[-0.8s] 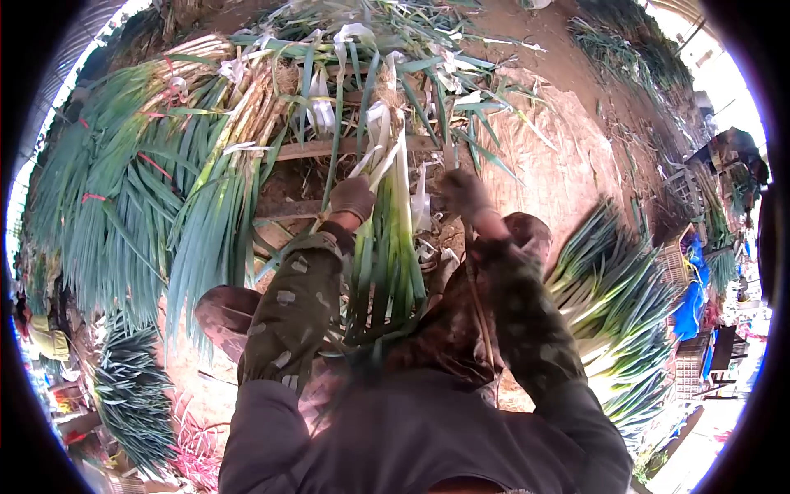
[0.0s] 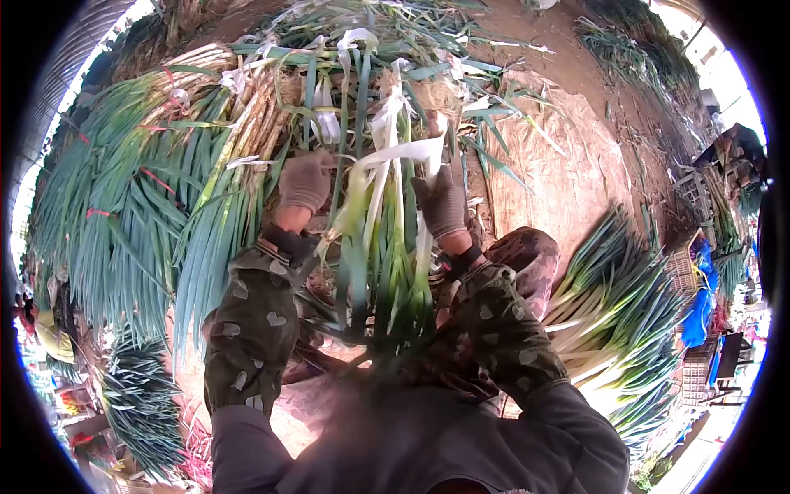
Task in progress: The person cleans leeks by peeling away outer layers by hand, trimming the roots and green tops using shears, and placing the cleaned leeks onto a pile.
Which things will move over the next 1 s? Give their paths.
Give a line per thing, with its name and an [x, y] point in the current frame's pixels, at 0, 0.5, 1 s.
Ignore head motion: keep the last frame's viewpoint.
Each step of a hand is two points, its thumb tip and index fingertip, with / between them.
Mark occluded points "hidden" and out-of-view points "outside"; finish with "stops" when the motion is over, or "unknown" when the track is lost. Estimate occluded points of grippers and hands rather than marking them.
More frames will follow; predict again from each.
peeled outer leek layer: [355, 191] [349, 212] [323, 183]
left hand: [345, 174]/[338, 154] [370, 148]/[367, 144] [347, 127]/[352, 103]
right hand: [414, 180]/[430, 175] [389, 205]/[405, 192] [401, 196]/[402, 196]

